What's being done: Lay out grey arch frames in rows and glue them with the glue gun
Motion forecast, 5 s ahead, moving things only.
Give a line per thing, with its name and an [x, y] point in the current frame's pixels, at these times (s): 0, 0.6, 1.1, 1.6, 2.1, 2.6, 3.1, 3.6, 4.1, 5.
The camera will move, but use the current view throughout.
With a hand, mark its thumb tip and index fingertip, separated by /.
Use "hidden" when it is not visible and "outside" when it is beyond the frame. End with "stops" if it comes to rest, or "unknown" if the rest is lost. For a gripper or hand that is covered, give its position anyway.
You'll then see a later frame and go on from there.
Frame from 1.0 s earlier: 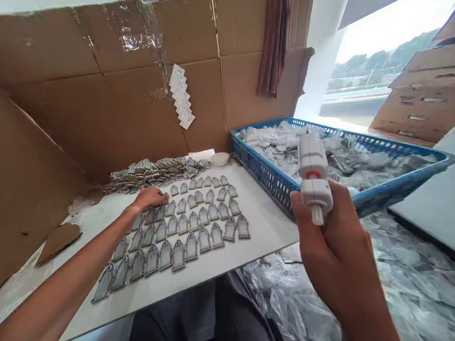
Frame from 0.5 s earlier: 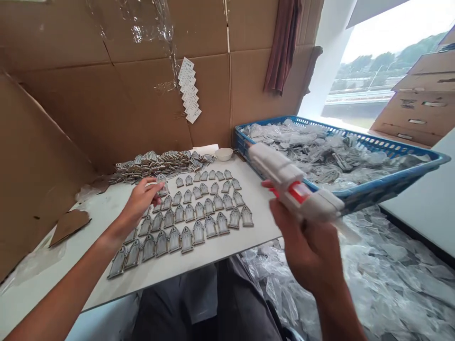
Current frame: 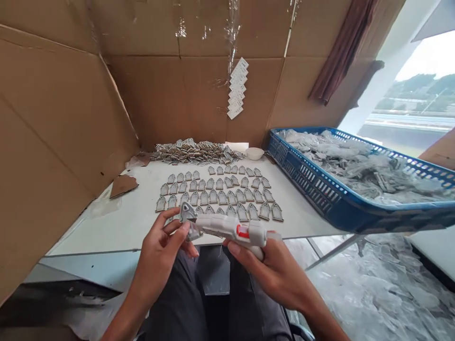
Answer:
white hot glue gun: [233, 230] [235, 233] [224, 253] [233, 244] [230, 247] [228, 257] [266, 221] [326, 195] [346, 195] [267, 199]
grey arch frame: [188, 219] [185, 229] [186, 228] [179, 230] [179, 231] [180, 232] [191, 177] [202, 168] stops
grey arch frame: [196, 175] [196, 175] [196, 175] [196, 175] [196, 175] [196, 175] [196, 175] [197, 172] [197, 169] [194, 210]
left hand: [189, 220]/[181, 212] [182, 230]/[178, 219] [189, 238]/[182, 220] [178, 229]/[175, 219] [177, 231]/[175, 221] [179, 231]/[177, 221] [198, 179]/[190, 178] [206, 162]/[200, 168] [199, 172]/[193, 171] [196, 214]/[182, 205]
right hand: [230, 242]/[230, 255] [226, 247]/[231, 266] [231, 266]/[227, 269] [226, 260]/[227, 268] [226, 264]/[232, 268] [227, 272]/[227, 275] [281, 236]/[261, 213] [326, 204]/[313, 188] [334, 202]/[325, 195] [265, 210]/[250, 229]

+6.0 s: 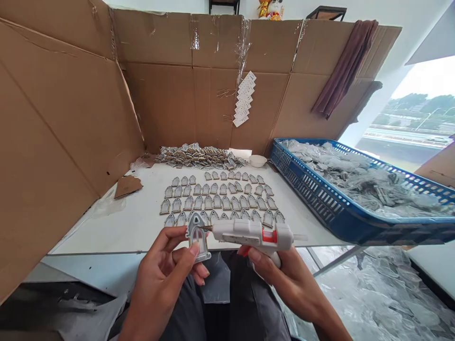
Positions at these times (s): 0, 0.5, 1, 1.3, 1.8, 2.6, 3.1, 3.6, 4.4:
white hot glue gun: [255, 234] [254, 237] [252, 236] [254, 236] [255, 239] [251, 257] [246, 256] [247, 255] [229, 289]
left hand: [199, 243]/[188, 236] [197, 246]/[183, 237] [198, 248]/[181, 237] [200, 244]/[183, 238] [198, 247]/[183, 239] [197, 237]/[180, 234] [197, 238]/[181, 235] [197, 238]/[181, 236] [206, 236]/[190, 232]
right hand: [248, 247]/[240, 255] [249, 250]/[239, 255] [248, 251]/[243, 261] [248, 252]/[245, 262] [248, 254]/[241, 260] [247, 274]/[245, 286] [245, 274]/[246, 279] [246, 272]/[247, 281] [266, 296]/[238, 271]

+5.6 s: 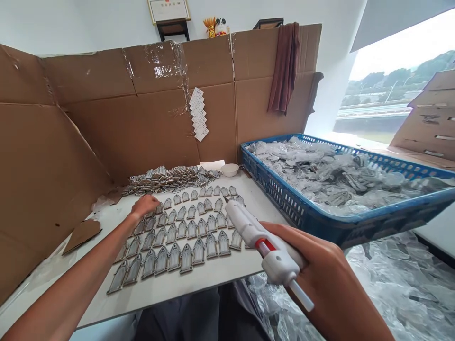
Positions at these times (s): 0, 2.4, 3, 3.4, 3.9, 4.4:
white hot glue gun: [259, 242] [168, 336] [163, 337] [169, 326] [167, 335] outside
grey arch frame: hidden [122, 304] [95, 316] [96, 317] [101, 316] [129, 306]
right hand: [277, 253]/[251, 230] outside outside outside/[177, 336] outside outside

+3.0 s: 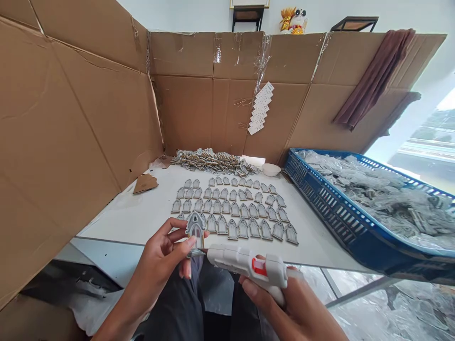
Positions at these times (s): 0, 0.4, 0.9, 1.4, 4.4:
white hot glue gun: [248, 264] [249, 260] [248, 265] [227, 299] [364, 206]
grey arch frame: [196, 233] [196, 234] [197, 235] [206, 238] [207, 178]
grey arch frame: [196, 183] [196, 183] [196, 183] [196, 183] [205, 167]
left hand: [197, 236]/[187, 234] [198, 235]/[187, 235] [198, 236]/[187, 235] [208, 242]/[199, 239] [210, 172]/[197, 170]
right hand: [244, 281]/[244, 283] [249, 277]/[246, 271] [245, 283]/[244, 278] [263, 320]/[235, 288] [331, 199]/[314, 199]

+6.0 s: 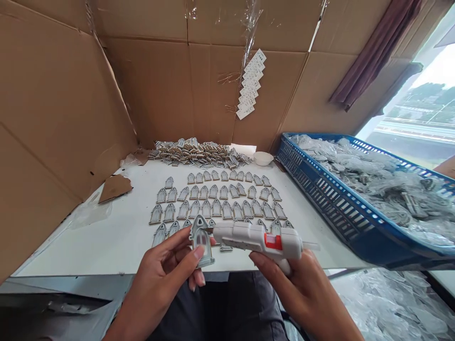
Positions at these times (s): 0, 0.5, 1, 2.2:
white hot glue gun: [259, 240] [249, 255] [269, 258] [235, 281]
grey arch frame: [202, 242] [206, 234] [195, 236] [202, 237]
left hand: [203, 247]/[206, 233] [209, 245]/[203, 224] [195, 234]/[200, 225] [206, 237]/[201, 227]
right hand: [250, 255]/[258, 274] [248, 270]/[255, 281] [262, 272]/[263, 281] [257, 295]/[248, 292]

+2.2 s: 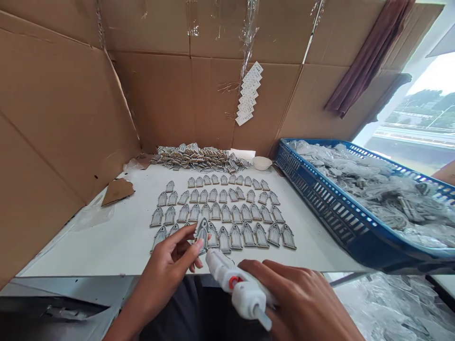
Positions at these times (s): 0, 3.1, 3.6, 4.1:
white hot glue gun: [233, 281] [265, 259] [265, 268] [265, 277]
grey arch frame: [202, 236] [181, 183] stops
grey arch frame: [170, 187] [201, 261] [203, 248] [195, 246]
left hand: [205, 238]/[201, 228] [207, 259]/[210, 249] [207, 259]/[205, 241] [198, 244]/[198, 241]
right hand: [254, 295]/[246, 292] [262, 276]/[256, 274] unknown

